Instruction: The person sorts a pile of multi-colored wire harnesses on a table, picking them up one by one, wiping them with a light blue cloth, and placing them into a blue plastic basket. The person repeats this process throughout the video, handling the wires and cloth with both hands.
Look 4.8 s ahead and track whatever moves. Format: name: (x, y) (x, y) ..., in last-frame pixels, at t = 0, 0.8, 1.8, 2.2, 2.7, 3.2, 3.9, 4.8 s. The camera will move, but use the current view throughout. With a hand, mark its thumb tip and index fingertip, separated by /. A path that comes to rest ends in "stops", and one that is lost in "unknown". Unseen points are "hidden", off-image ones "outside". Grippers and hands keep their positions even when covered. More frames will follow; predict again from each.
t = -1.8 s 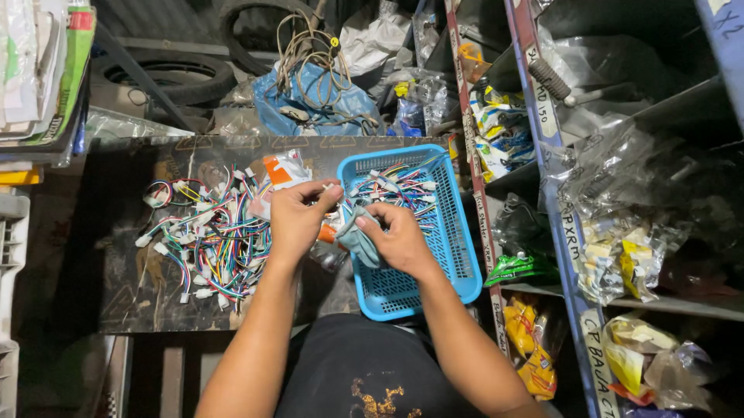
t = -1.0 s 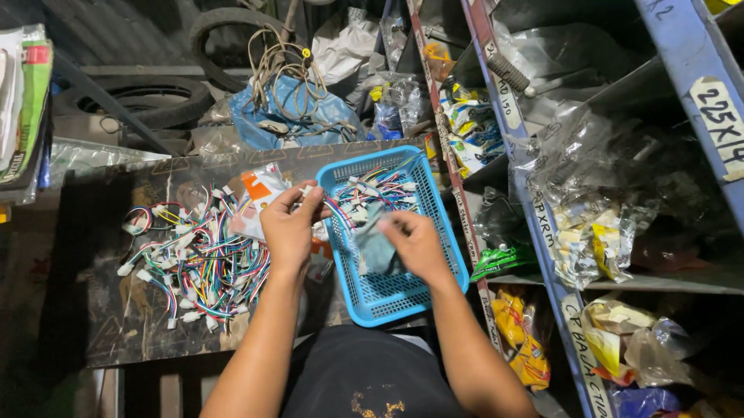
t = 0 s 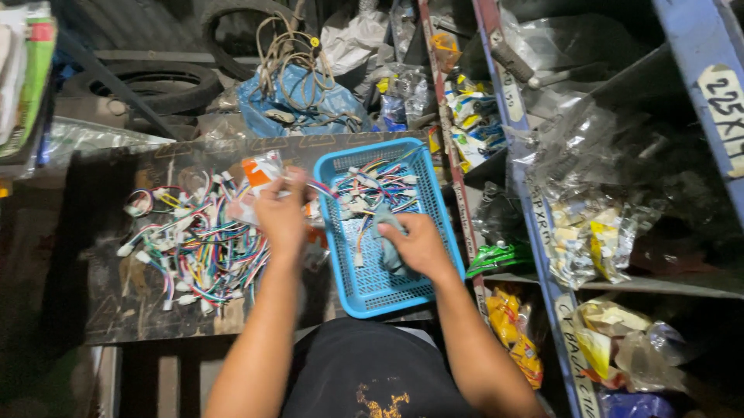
light blue cloth: (391, 238) (385, 250) (251, 248) (257, 245) (257, 240) (298, 231) (360, 228) (322, 221)
multi-colored wire harness: (319, 188) (379, 210) hidden hidden hidden hidden hidden hidden
multi-colored wire harness with one plug: hidden hidden hidden (208, 217) (189, 192) (277, 211) (362, 196) (329, 192)
left hand: (297, 177)/(296, 175) (370, 224)/(356, 202) (195, 237)/(194, 233) (202, 222)/(203, 225) (179, 184)/(182, 186) (265, 212)/(266, 212) (342, 217)/(348, 217) (319, 215)/(317, 210)
right hand: (378, 233)/(387, 245) (392, 209)/(390, 220) (240, 235)/(245, 219) (249, 232)/(251, 225) (252, 212)/(256, 206) (290, 230)/(289, 211) (376, 193)/(369, 208) (330, 197)/(328, 202)

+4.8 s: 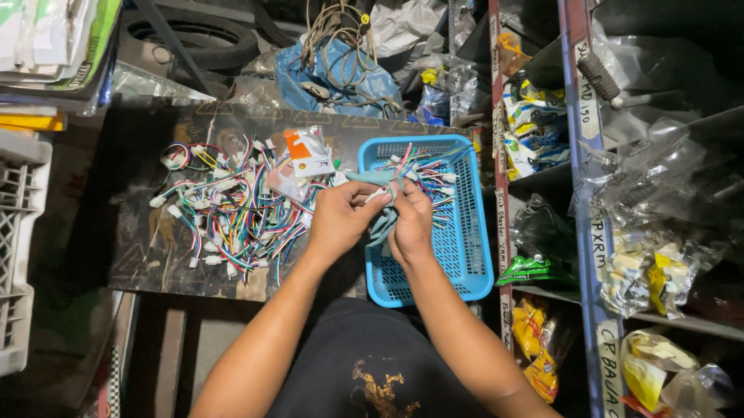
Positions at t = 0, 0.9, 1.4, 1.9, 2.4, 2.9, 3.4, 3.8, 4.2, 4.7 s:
light blue cloth: (382, 207) (402, 200) (406, 215) (404, 214) (396, 217) (415, 221) (443, 203) (393, 229) (422, 227) (458, 219)
multi-colored wire harness with one plug: (395, 179) (402, 188) (405, 188) (416, 196) (405, 194) (402, 183) (384, 167) (405, 174) (425, 200) (443, 212)
left hand: (384, 201)/(380, 195) (390, 202)/(391, 203) (389, 202)/(397, 209) (399, 209)/(402, 208) (388, 204)/(390, 206) (379, 194)/(380, 197) (366, 183)/(372, 189) (393, 188)/(386, 190) (423, 206)/(418, 206) (447, 219)/(444, 217)
right hand: (394, 183)/(390, 188) (425, 173)/(420, 174) (423, 189)/(417, 191) (409, 203)/(407, 210) (407, 197)/(406, 207) (436, 187)/(432, 188) (488, 185)/(473, 171) (395, 198)/(390, 184) (432, 194)/(426, 198) (483, 187)/(481, 193)

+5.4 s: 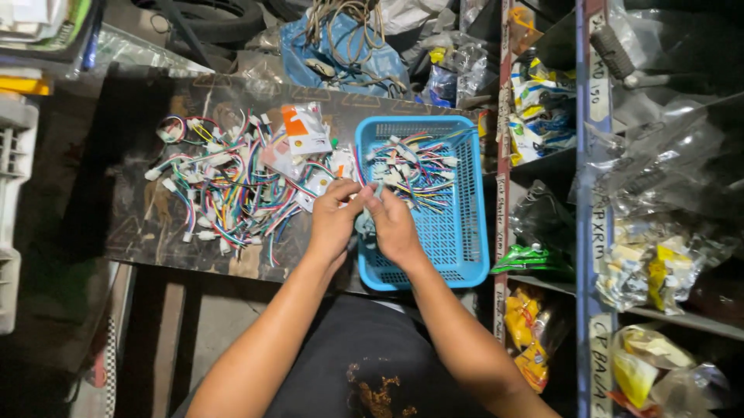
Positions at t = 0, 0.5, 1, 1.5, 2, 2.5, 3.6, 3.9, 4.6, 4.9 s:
light blue cloth: (367, 218) (313, 218) (348, 212) (367, 226) (337, 227) (282, 214) (290, 199) (360, 189) (406, 188) (386, 195)
multi-colored wire harness with one plug: (359, 172) (311, 161) (389, 152) hidden hidden hidden hidden hidden hidden hidden
multi-colored wire harness with white plugs: hidden hidden hidden hidden hidden hidden (255, 140) (318, 136) (409, 180) (389, 185)
left hand: (371, 189)/(371, 188) (321, 178)/(318, 180) (322, 186)/(331, 181) (370, 210)/(367, 194) (323, 202)/(326, 190) (261, 195)/(263, 192) (247, 155)/(252, 157) (294, 160)/(308, 164) (384, 202)/(387, 204) (365, 200)/(368, 203)
right hand: (365, 195)/(356, 200) (321, 199)/(317, 197) (381, 181)/(378, 172) (386, 193)/(372, 191) (346, 193)/(346, 215) (283, 182)/(288, 165) (302, 176)/(304, 156) (402, 158)/(381, 136) (437, 185)/(425, 176) (386, 200)/(392, 186)

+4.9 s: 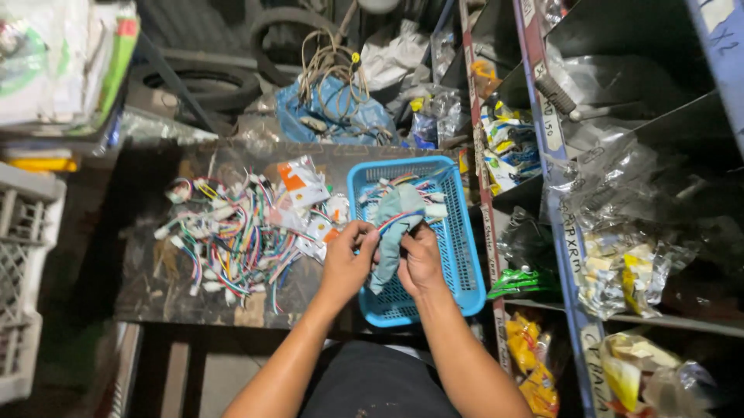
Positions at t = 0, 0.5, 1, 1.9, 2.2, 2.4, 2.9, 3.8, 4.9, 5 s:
light blue cloth: (393, 229) (297, 228) (236, 250) (306, 246) (330, 257) (332, 262) (322, 254) (326, 259) (330, 263) (323, 261)
multi-colored wire harness with white plugs: (395, 219) (283, 212) (234, 222) (287, 223) (325, 224) (331, 228) (288, 213) (328, 225) (274, 213) (283, 220)
left hand: (374, 234)/(377, 237) (263, 223)/(260, 202) (233, 223)/(221, 215) (261, 203)/(246, 188) (330, 228)/(311, 206) (338, 227)/(316, 202) (267, 200)/(265, 195) (326, 218)/(320, 197) (227, 177)/(201, 188) (260, 183)/(232, 183)
right hand: (393, 234)/(397, 220) (308, 223)/(307, 238) (248, 242)/(252, 260) (321, 261)/(320, 265) (337, 247)/(333, 252) (338, 248)/(339, 260) (332, 265)/(340, 264) (334, 238)/(331, 243) (333, 266)/(333, 270) (328, 270)/(330, 273)

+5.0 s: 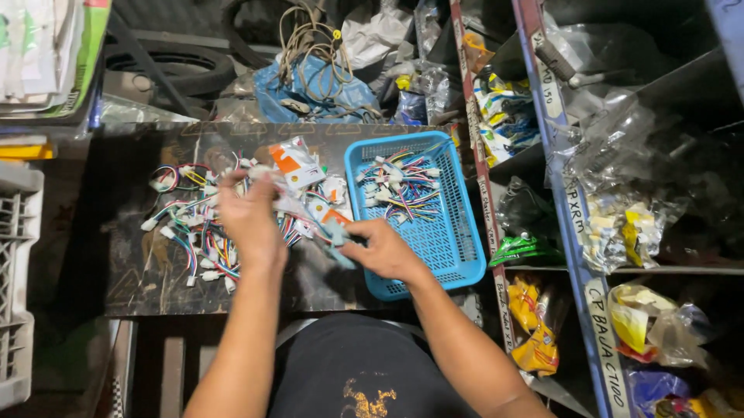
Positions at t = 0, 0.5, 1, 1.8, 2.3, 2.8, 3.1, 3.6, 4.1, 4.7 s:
light blue cloth: (338, 244) (374, 256) (463, 214) (415, 204) (340, 222) (313, 219) (315, 218) (335, 205) (368, 203) (368, 153)
multi-colored wire harness with white plugs: (296, 207) (336, 203) (410, 206) (410, 208) hidden hidden hidden hidden hidden hidden
multi-colored wire harness with white plugs: hidden hidden hidden hidden hidden (270, 205) (281, 202) (331, 187) (372, 212) (302, 153)
left hand: (270, 172)/(242, 173) (298, 172)/(286, 159) (364, 206)/(355, 200) (410, 216)/(405, 210) (337, 227)/(332, 220) (266, 212)/(250, 206) (263, 201)/(257, 199) (328, 187)/(323, 181) (364, 182)/(360, 181) (278, 132)/(289, 129)
right hand: (343, 252)/(346, 254) (378, 234)/(375, 246) (479, 201)/(471, 197) (423, 202)/(426, 193) (347, 213)/(346, 198) (319, 206)/(317, 201) (324, 207)/(321, 202) (334, 200)/(329, 190) (372, 199)/(377, 207) (375, 162)/(372, 174)

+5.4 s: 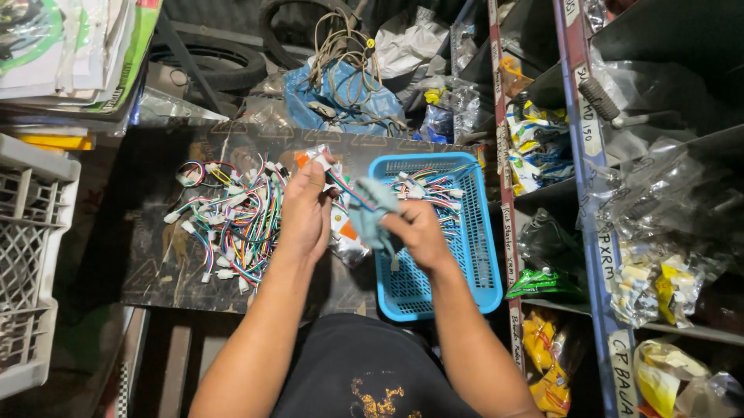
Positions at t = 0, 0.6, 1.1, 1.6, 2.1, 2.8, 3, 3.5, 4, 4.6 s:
light blue cloth: (373, 215) (378, 228) (384, 238) (392, 220) (442, 216) (438, 240) (426, 275) (414, 274) (406, 294) (460, 241)
multi-colored wire harness with white plugs: (349, 190) (381, 238) (362, 210) (385, 224) (409, 216) (442, 270) (385, 231) (402, 247) (368, 231) (423, 205)
left hand: (317, 163)/(331, 164) (372, 197)/(383, 202) (335, 176)/(350, 172) (372, 201)/(385, 195) (390, 188)/(407, 178) (423, 229)/(432, 231) (349, 209)/(360, 205) (388, 227)/(400, 228) (348, 219)/(356, 215) (394, 211)/(404, 203)
right hand: (376, 220)/(379, 234) (383, 215)/(384, 223) (393, 235)/(404, 249) (387, 220)/(394, 234) (447, 219)/(441, 230) (437, 258)/(444, 260) (437, 293)/(449, 292) (416, 275)/(423, 290) (406, 272)/(393, 269) (465, 240)/(453, 236)

